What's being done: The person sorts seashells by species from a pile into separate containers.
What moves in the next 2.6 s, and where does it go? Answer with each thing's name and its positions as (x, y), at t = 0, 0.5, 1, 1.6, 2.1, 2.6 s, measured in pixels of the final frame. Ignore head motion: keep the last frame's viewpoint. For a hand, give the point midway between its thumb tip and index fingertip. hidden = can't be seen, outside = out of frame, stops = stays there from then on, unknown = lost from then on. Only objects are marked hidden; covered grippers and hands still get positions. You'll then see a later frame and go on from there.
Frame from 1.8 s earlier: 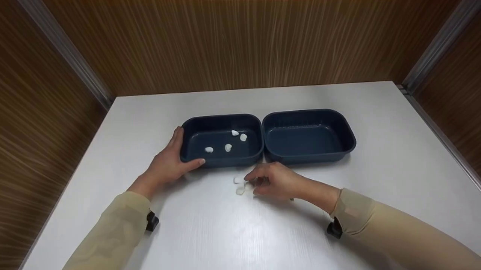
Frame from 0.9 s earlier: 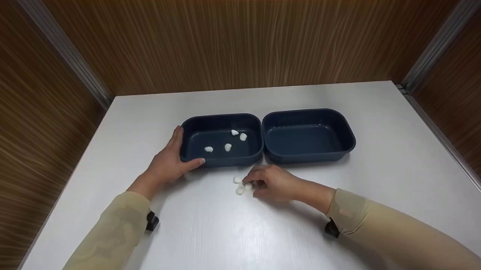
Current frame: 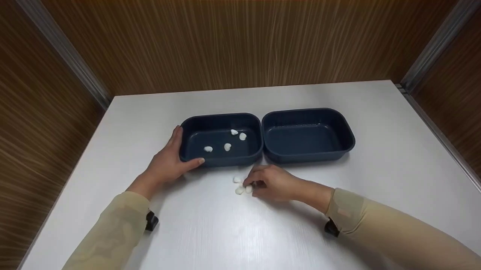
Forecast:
small white seashell: (249, 189) (249, 191) (249, 191) (250, 191) (250, 190) (244, 163)
right hand: (253, 188) (254, 188) (255, 188) (256, 190) (256, 188) (247, 164)

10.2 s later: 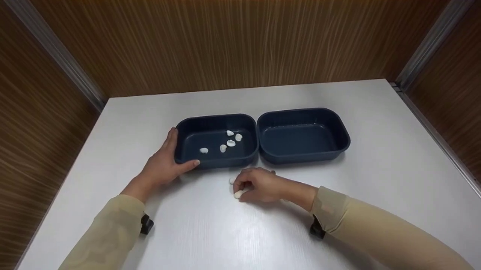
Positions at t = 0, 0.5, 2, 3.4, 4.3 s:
small white seashell: (238, 194) (239, 192) (238, 134) (243, 145) hidden
right hand: (243, 194) (243, 193) (244, 133) (246, 134) (238, 154)

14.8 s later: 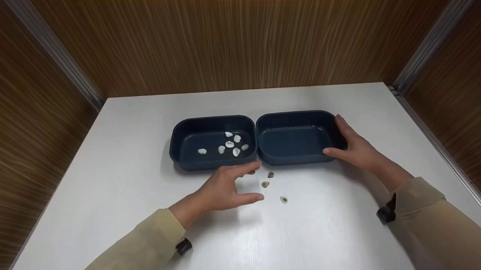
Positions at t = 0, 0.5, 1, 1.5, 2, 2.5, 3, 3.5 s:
left hand: (265, 178) (272, 182) (272, 184) (271, 186) stops

